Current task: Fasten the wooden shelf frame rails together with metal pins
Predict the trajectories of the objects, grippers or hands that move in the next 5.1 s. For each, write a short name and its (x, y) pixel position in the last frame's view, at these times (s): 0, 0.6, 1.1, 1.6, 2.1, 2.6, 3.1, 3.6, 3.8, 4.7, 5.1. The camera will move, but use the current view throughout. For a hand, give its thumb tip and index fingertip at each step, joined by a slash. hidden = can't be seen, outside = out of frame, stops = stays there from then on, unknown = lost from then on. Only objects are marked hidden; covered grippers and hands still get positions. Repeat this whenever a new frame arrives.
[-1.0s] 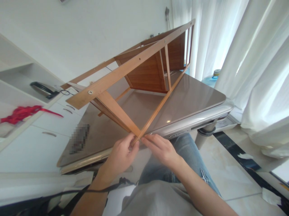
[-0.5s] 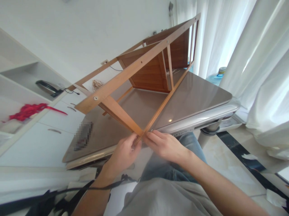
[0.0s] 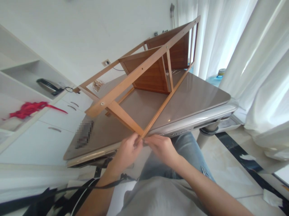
small metal hex key: (144, 141) (147, 141) (149, 139) (152, 137) (154, 135) (154, 138) hidden hidden hidden hidden hidden
left hand: (141, 140)/(140, 144) (142, 141)/(145, 142) (146, 145)/(152, 137) (142, 144)/(149, 134) (144, 143)/(152, 134) (145, 144)/(152, 134) (148, 143)/(152, 134) (145, 144)/(147, 134) stops
right hand: (148, 142)/(143, 143) (144, 142)/(149, 140) (150, 151)/(150, 142) (146, 145)/(148, 142) (153, 132)/(158, 127) (154, 141)/(154, 134) (150, 140)/(153, 139) (151, 144)/(150, 141) (152, 149)/(148, 140) (150, 139)/(150, 139) (149, 137)/(151, 139)

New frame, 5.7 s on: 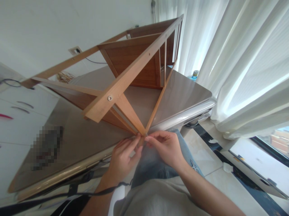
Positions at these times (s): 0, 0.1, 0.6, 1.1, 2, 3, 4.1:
wooden shelf frame: (134, 65) (134, 65) (134, 65) (134, 65) (134, 65) (143, 39) (134, 41)
small metal hex key: hidden hidden hidden hidden (148, 136) (167, 124) (112, 96)
left hand: (139, 148)/(142, 135) (139, 148)/(142, 136) (139, 148)/(142, 136) (139, 148)/(141, 136) (139, 148)/(141, 136) (89, 119)/(75, 83) (104, 110)/(105, 78)
right hand: (145, 138)/(147, 140) (145, 138)/(147, 140) (146, 138)/(147, 140) (146, 139)/(146, 140) (151, 139)/(149, 140) (171, 131)/(166, 122) (141, 101)/(109, 101)

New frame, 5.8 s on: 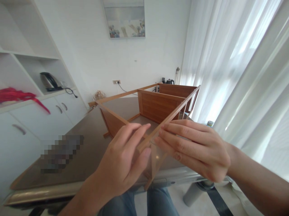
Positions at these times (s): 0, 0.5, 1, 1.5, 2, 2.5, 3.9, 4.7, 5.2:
right hand: (168, 151)/(161, 146) (164, 148)/(158, 140) (161, 146)/(157, 140) stops

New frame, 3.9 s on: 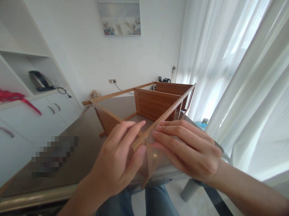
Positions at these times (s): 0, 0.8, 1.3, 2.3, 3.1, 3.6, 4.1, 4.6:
wooden shelf frame: (154, 106) (155, 106) (156, 105) (154, 109) (150, 111) (142, 108) (133, 110) (129, 109)
small metal hex key: (150, 142) (150, 142) (150, 142) (176, 143) hidden hidden hidden hidden
left hand: (141, 146)/(146, 123) (140, 145)/(146, 124) (140, 146)/(146, 124) (89, 131)/(91, 128) (97, 120)/(103, 121) (96, 130)/(102, 129) (99, 152)/(106, 143) (129, 166)/(134, 156)
right hand: (155, 145)/(154, 136) (158, 145)/(154, 137) (157, 144)/(154, 137) (179, 139)/(175, 140) (152, 166)/(154, 160) (173, 151)/(174, 148) (188, 137)/(182, 126) (189, 123)/(187, 117)

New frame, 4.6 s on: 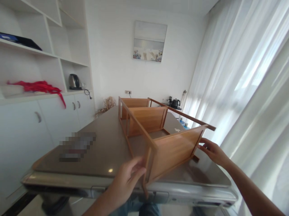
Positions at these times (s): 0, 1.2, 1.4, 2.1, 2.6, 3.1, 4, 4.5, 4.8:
wooden shelf frame: (148, 121) (156, 122) (156, 122) (172, 122) (169, 121) (166, 121) (164, 122) stops
small metal hex key: hidden hidden hidden (238, 164) (227, 149) (226, 145) (227, 147) (226, 145) (230, 148)
left hand: (145, 168)/(148, 162) (154, 119)/(156, 114) (157, 121)/(153, 118) (219, 145)/(220, 136) (221, 142)/(224, 145) (220, 142)/(221, 145) (215, 143)/(221, 146) (211, 140)/(209, 138) (189, 131)/(179, 133)
right hand: (197, 145)/(196, 139) (215, 204)/(205, 201) (216, 206)/(209, 205) (245, 171)/(243, 167) (237, 160)/(230, 149) (238, 156)/(228, 148) (232, 152)/(229, 151) (230, 152)/(228, 153) (235, 152)/(232, 155)

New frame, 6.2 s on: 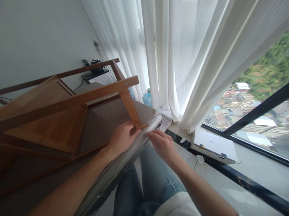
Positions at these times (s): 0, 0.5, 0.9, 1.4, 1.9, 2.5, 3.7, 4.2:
wooden shelf frame: (52, 120) (61, 115) (75, 110) (74, 111) (74, 111) (73, 111) (80, 110) (80, 110)
left hand: (140, 129)/(141, 128) (142, 125)/(137, 115) (144, 124)/(141, 117) (144, 125)/(141, 117) (144, 125)/(141, 117) (144, 125)/(140, 117) (149, 125)/(145, 120) (149, 124)/(145, 121)
right hand: (150, 136)/(146, 136) (149, 135)/(144, 134) (150, 135)/(145, 133) (151, 135)/(145, 132) (151, 135)/(145, 133) (149, 133)/(145, 133) (148, 130)/(146, 134) (149, 129)/(151, 131)

